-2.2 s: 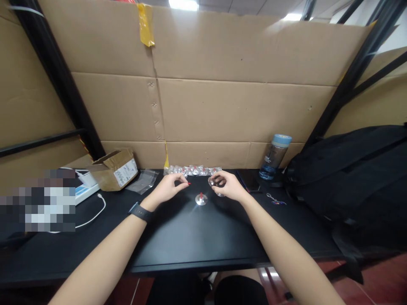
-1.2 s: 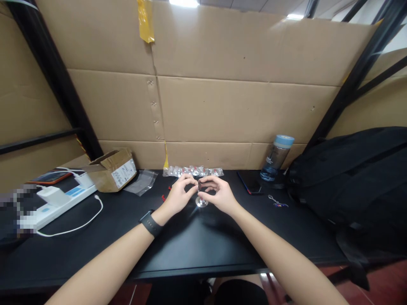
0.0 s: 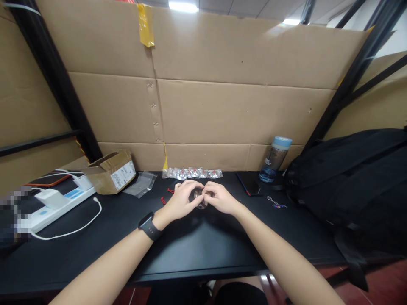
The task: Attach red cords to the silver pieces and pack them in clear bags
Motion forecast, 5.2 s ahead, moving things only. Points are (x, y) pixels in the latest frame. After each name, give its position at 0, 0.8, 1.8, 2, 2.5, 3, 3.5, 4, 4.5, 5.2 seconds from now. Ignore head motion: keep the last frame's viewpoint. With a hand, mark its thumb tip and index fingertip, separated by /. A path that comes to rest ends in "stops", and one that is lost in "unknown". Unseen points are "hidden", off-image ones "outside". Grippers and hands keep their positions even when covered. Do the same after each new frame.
silver disc with red cord: (202, 204) (202, 204) (199, 196) (200, 197) (200, 193) (217, 179) (220, 179) (218, 192) (209, 198) (202, 194)
silver disc: (198, 194) (194, 195) (192, 194) (197, 195) (200, 192) (216, 178) (220, 177) (217, 191) (209, 197) (202, 193)
short red cord: (201, 192) (194, 194) (193, 192) (195, 195) (199, 193) (216, 180) (220, 180) (216, 191) (207, 195) (203, 192)
small clear plastic bag: (141, 185) (141, 185) (141, 185) (141, 185) (141, 185) (147, 180) (200, 188) (203, 193) (201, 194) (201, 197)
left hand: (202, 195)/(205, 189) (195, 192)/(196, 194) (194, 195)/(194, 193) (191, 195)/(192, 191) (172, 181)/(170, 176) (144, 185)/(142, 185) (190, 188)/(198, 190) (201, 208)/(208, 204) (199, 213)/(209, 208) (193, 207)/(204, 211)
right hand: (203, 197)/(204, 201) (206, 200)/(203, 201) (198, 198)/(194, 193) (195, 204)/(191, 191) (197, 201)/(195, 185) (212, 185)/(211, 173) (215, 185)/(213, 172) (214, 202)/(211, 193) (208, 206)/(208, 199) (201, 192)/(205, 187)

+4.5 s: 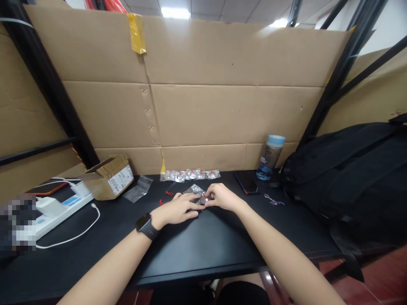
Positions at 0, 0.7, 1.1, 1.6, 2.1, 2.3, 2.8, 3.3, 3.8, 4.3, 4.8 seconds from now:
silver disc with red cord: (207, 198) (200, 194) (199, 192) (199, 186) (199, 194) (200, 195) (202, 187) (210, 171) (214, 173) stops
silver disc: (207, 197) (200, 194) (198, 191) (198, 185) (198, 194) (198, 196) (201, 186) (209, 172) (213, 173) stops
short red cord: (205, 196) (201, 193) (198, 191) hidden hidden hidden (201, 187) (210, 171) hidden hidden hidden
short red cord: (169, 193) (169, 193) (169, 193) (169, 193) (169, 193) (169, 193) (169, 193) (169, 193) (174, 188) (187, 191) (188, 191)
small clear plastic bag: (198, 195) (199, 198) (199, 197) (199, 189) (199, 194) (199, 196) (200, 187) (209, 172) (214, 173) stops
left hand: (198, 214)/(207, 209) (191, 208)/(203, 212) (192, 201)/(195, 194) (193, 193)/(192, 196) (193, 193)/(197, 192) (199, 199)/(198, 194) (192, 188)/(193, 192) (165, 188)/(169, 187) (175, 188)/(175, 191) (188, 192)/(188, 192) (188, 190)/(188, 193)
right hand: (206, 207)/(206, 200) (199, 193)/(203, 188) (210, 197)/(208, 191) (207, 190)/(207, 191) (209, 196)/(201, 193) (204, 197)/(199, 193) (200, 193)/(201, 186) (212, 171)/(215, 169) (216, 195)/(212, 185) (221, 203)/(216, 192) (222, 202)/(218, 192)

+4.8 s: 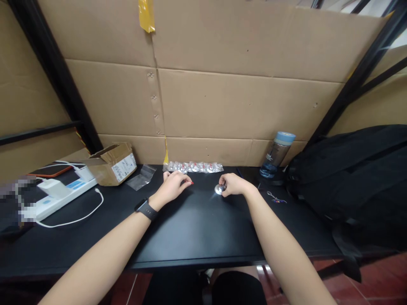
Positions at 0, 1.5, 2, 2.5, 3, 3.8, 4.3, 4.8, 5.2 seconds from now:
silver disc: (219, 189) (198, 178) (197, 180) (195, 181) (193, 180) (196, 187) (201, 196) stops
short red cord: (191, 183) (193, 178) (193, 178) (192, 180) (195, 179) (197, 186) (201, 191) (198, 190) (198, 190)
short red cord: (163, 192) (163, 192) (163, 192) (163, 192) (163, 192) (163, 192) (163, 192) (164, 192) (172, 183)
left hand: (191, 182)/(191, 185) (192, 181)/(192, 181) (193, 180)/(194, 181) (195, 181)/(198, 182) (193, 181)/(194, 182) (197, 186)/(197, 189) (202, 196)/(203, 195) (164, 197)/(168, 192) (175, 189)/(173, 190)
right hand: (224, 196)/(220, 186) (195, 184)/(196, 178) (196, 188)/(195, 177) (194, 187)/(193, 177) (193, 186)/(194, 179) (200, 189)/(198, 190) (203, 190)/(203, 190) (221, 197)/(216, 187) (222, 198)/(216, 188)

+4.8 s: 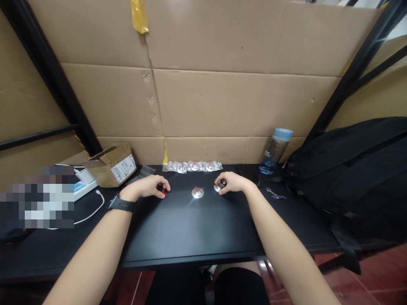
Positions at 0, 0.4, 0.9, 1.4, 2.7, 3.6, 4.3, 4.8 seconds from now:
silver disc: (219, 187) (219, 189) (219, 188) (218, 184) (191, 179) (191, 177) (194, 176) (195, 180)
short red cord: (164, 191) (171, 183) (178, 181) (185, 177) (189, 178) (189, 177) (193, 176) (194, 179)
left hand: (164, 196)/(168, 192) (175, 188)/(173, 190) (181, 183)/(180, 183) (185, 177)/(184, 178) (195, 180)/(196, 179) (192, 178)/(192, 178) (192, 177)/(191, 178) (194, 179)/(196, 177)
right hand: (221, 195)/(216, 185) (222, 195)/(216, 187) (224, 195)/(215, 187) (221, 192)/(214, 182) (193, 187)/(192, 174) (193, 185)/(193, 174) (196, 176)/(195, 180) (197, 184)/(197, 186)

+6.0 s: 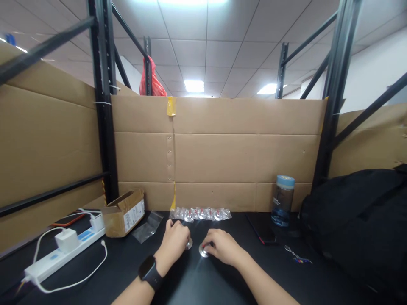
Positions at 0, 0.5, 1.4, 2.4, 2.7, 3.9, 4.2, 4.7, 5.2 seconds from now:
silver disc: (204, 251) (213, 246) (206, 231) (211, 228) (214, 228) (225, 230) (224, 232) (217, 239) (209, 238)
silver disc: (189, 243) (195, 241) (203, 230) (211, 227) (214, 226) (224, 229) (223, 231) (216, 237) (209, 237)
short red cord: hidden (213, 241) (205, 229) (207, 232) (211, 230) hidden hidden (216, 234) (209, 238)
short red cord: hidden hidden (203, 229) (212, 229) (216, 228) hidden hidden (217, 234) hidden
small clear plastic bag: (148, 227) (148, 227) (148, 227) (148, 227) (152, 220) (205, 237) (206, 241) (205, 238) (203, 236)
left hand: (186, 238)/(188, 244) (192, 233)/(193, 240) (201, 227)/(201, 231) (172, 222)/(171, 212) (154, 230)/(149, 223) (207, 263)/(215, 252) (208, 264)/(215, 235) (207, 264)/(215, 252) (205, 265)/(213, 253)
right hand: (208, 249)/(202, 248) (217, 241)/(214, 242) (204, 226)/(206, 229) (204, 236)/(204, 225) (207, 235)/(207, 223) (221, 239)/(222, 232) (221, 243)/(222, 236) (215, 252)/(215, 240) (210, 245)/(209, 237)

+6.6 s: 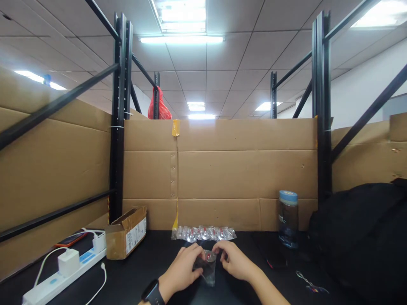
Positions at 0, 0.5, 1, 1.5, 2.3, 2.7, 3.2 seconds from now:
silver disc: (209, 257) (206, 250) (208, 264) (206, 256) (182, 246) stops
silver disc: (207, 256) (205, 249) (207, 264) (205, 256) (180, 246) (180, 246) (184, 246)
short red cord: (209, 256) (208, 256) (207, 255) (206, 255) (183, 245) (183, 245) hidden
short red cord: (207, 256) (206, 256) (206, 255) (205, 255) (182, 245) (182, 245) hidden
small clear plastic bag: (209, 268) (206, 252) (207, 264) (205, 257) (181, 246) (181, 246) (184, 246)
left hand: (199, 273)/(204, 262) (200, 254)/(202, 245) (201, 263)/(204, 254) (201, 261)/(203, 255) (175, 258)/(164, 240) (177, 256)/(165, 239) (178, 253)/(184, 236)
right hand: (220, 262)/(213, 255) (213, 254)/(213, 258) (217, 261)/(208, 247) (210, 255)/(207, 255) (228, 258)/(236, 242) stops

